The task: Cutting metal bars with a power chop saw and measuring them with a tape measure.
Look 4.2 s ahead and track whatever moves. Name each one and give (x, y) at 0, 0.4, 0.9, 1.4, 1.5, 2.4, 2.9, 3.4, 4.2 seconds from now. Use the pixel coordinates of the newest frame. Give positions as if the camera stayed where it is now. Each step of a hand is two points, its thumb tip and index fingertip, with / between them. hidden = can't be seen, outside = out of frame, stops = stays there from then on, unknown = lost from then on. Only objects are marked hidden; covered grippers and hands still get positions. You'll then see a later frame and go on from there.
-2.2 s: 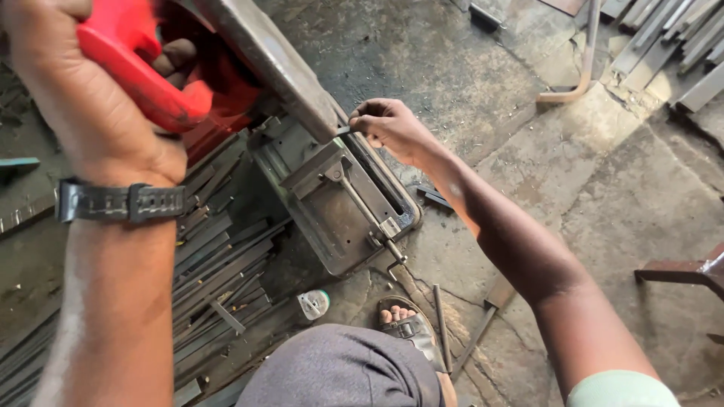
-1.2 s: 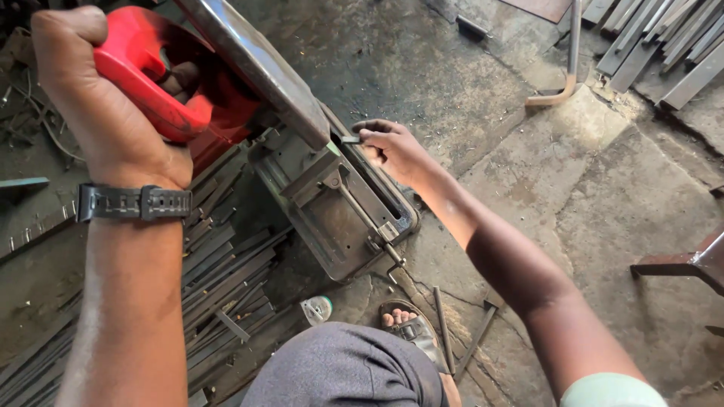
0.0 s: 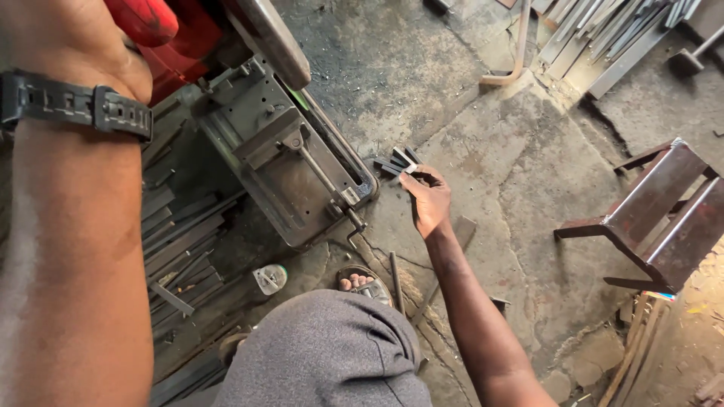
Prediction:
red chop saw head: (204, 28) (209, 37) (201, 38) (220, 39) (219, 40) (214, 37) (211, 36) stops
short metal bar piece: hidden (388, 173) (379, 173) (358, 129) (352, 127) (333, 126) (355, 131) (385, 122) (359, 137)
left hand: (132, 85)/(152, 90) (107, 98)/(132, 103) outside outside outside outside outside outside outside
right hand: (405, 177)/(412, 167) (399, 172)/(400, 168) (379, 161)/(376, 156) (356, 140)/(366, 122) (352, 141)/(358, 126) (334, 133)/(335, 122) (350, 121)/(346, 113) (397, 129)/(401, 121) (363, 146)/(361, 141)

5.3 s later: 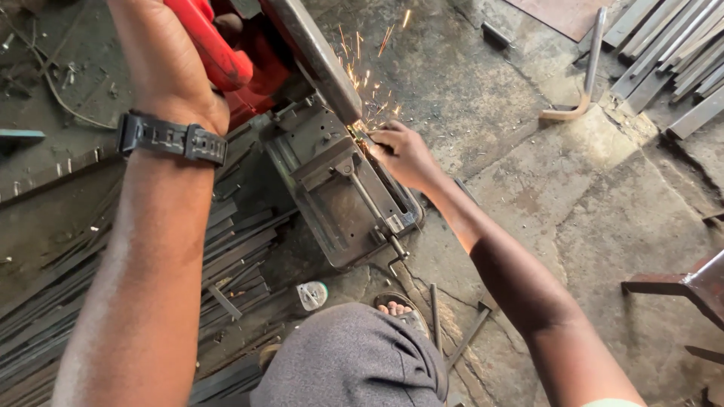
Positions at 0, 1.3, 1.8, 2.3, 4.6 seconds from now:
red chop saw head: (269, 54) hidden (303, 39) stops
short metal bar piece: (369, 139) (383, 247) hidden hidden hidden
tape measure: (312, 295) (312, 295) (281, 301) (252, 307) hidden
right hand: (369, 150)/(366, 139) (386, 259)/(387, 252) (299, 265)/(300, 257) (304, 263)/(318, 273) unknown

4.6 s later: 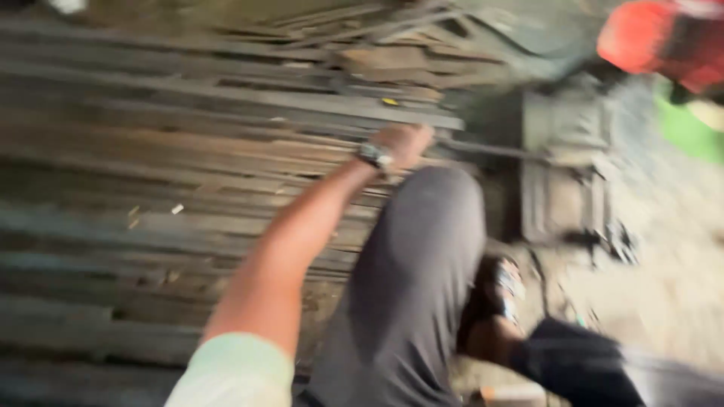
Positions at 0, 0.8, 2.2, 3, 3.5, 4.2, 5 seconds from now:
short metal bar piece: hidden hidden hidden (695, 224) (688, 237) (670, 224) (712, 228)
tape measure: hidden hidden (548, 191) (523, 189) stops
long thin metal bar: (475, 148) (522, 141) (600, 192) (560, 189) (568, 186) (563, 186) (562, 189)
left hand: (429, 149)/(419, 139) (496, 135)/(471, 138) (562, 201)/(561, 189) (537, 188)/(528, 188) (533, 191)/(525, 188) stops

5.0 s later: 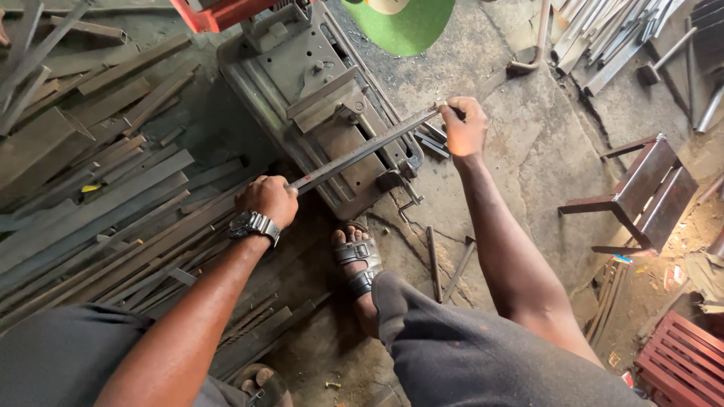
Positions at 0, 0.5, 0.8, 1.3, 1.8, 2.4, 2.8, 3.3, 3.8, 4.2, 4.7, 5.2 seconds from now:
short metal bar piece: (456, 112) (457, 109) (433, 130) (421, 133) (420, 131) (416, 161) (420, 158) hidden hidden hidden hidden hidden
tape measure: (284, 192) (285, 190) (284, 190) (284, 191) (284, 189) (286, 189) (271, 203) (288, 199) (273, 202) (280, 196) (433, 223) (504, 212)
left hand: (292, 191)/(285, 189) (292, 190)/(285, 191) (291, 190)/(283, 191) (292, 190)/(283, 191) (290, 189)/(282, 190) (294, 189)/(285, 189) (284, 198)/(275, 205) (300, 196)/(292, 201) (281, 200)/(275, 200) (291, 195)/(283, 195) (428, 196)/(416, 198) (396, 239)/(377, 220)
right hand: (444, 107)/(448, 104) (444, 104)/(447, 102) (425, 126)/(424, 124) (414, 129)/(415, 126) (414, 128)/(415, 126) (420, 165)/(421, 161) (425, 157)/(421, 148) (422, 160)/(416, 153) (423, 162)/(418, 154) (431, 166)/(427, 158) (417, 237)/(438, 201) (500, 216)/(497, 203)

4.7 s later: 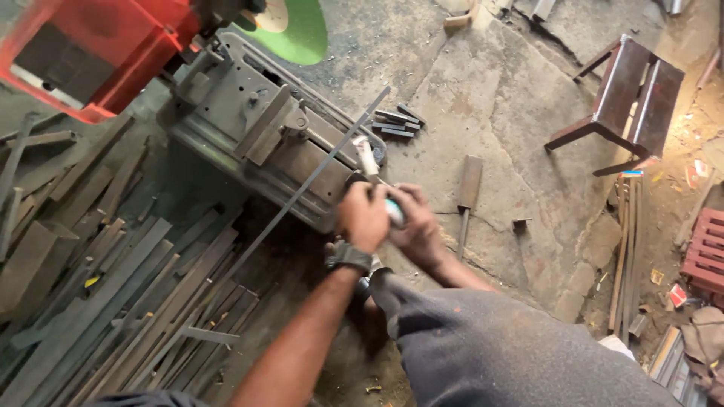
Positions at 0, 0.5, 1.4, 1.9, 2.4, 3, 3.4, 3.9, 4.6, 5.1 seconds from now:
tape measure: (391, 210) (485, 167) (483, 164) (483, 163) (483, 163) (333, 208) (255, 227) (254, 222) (249, 225) (253, 221)
left hand: (380, 185)/(372, 190) (357, 239)/(341, 225) (321, 290)/(301, 271) (323, 292)/(300, 273) (323, 293)/(301, 274) (356, 222)/(320, 181) (263, 219)/(259, 218) (258, 217)/(254, 221) (254, 220)/(251, 224) (258, 214)/(254, 218)
right hand: (377, 230)/(384, 189) (483, 172)/(476, 160) (483, 174)/(475, 159) (483, 173)/(475, 159) (483, 173)/(475, 159) (339, 194)/(335, 193) (313, 186)/(309, 185) (329, 245)/(321, 238) (340, 251)/(331, 237) (335, 251)/(331, 235)

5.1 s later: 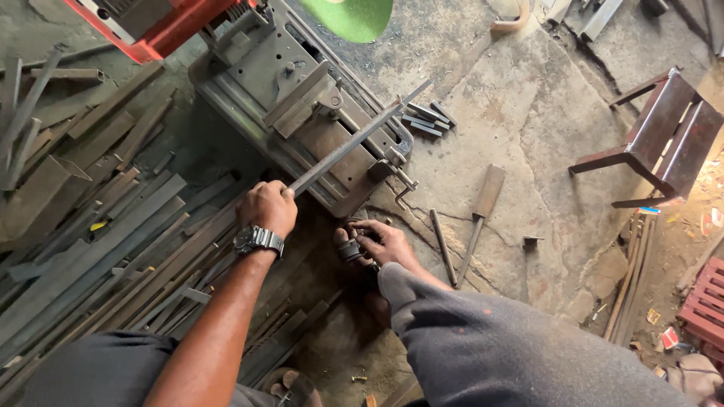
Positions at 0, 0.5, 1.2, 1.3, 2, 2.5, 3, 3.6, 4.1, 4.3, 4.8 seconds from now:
short metal bar piece: hidden hidden (385, 128) (384, 128) (384, 129) (382, 130) (385, 136) (409, 150) (410, 150) (409, 150) (369, 151)
tape measure: (283, 196) (283, 195) (281, 196) (281, 196) (282, 196) (283, 197) (284, 197) (267, 215) stops
left hand: (289, 189)/(284, 192) (289, 190)/(284, 192) (286, 191)/(283, 196) (287, 191)/(283, 196) (288, 191)/(285, 195) (288, 192)/(285, 196) (290, 192)/(286, 195) (275, 211)/(271, 212) stops
right hand: (357, 239)/(355, 223) (388, 173)/(384, 159) (378, 127)/(382, 121) (378, 127)/(381, 121) (376, 128)/(378, 122) (375, 131)/(375, 122) (381, 139)/(381, 131) (406, 147)/(410, 142) (407, 149)/(411, 143) (407, 149)/(411, 143) (362, 150)/(365, 144)

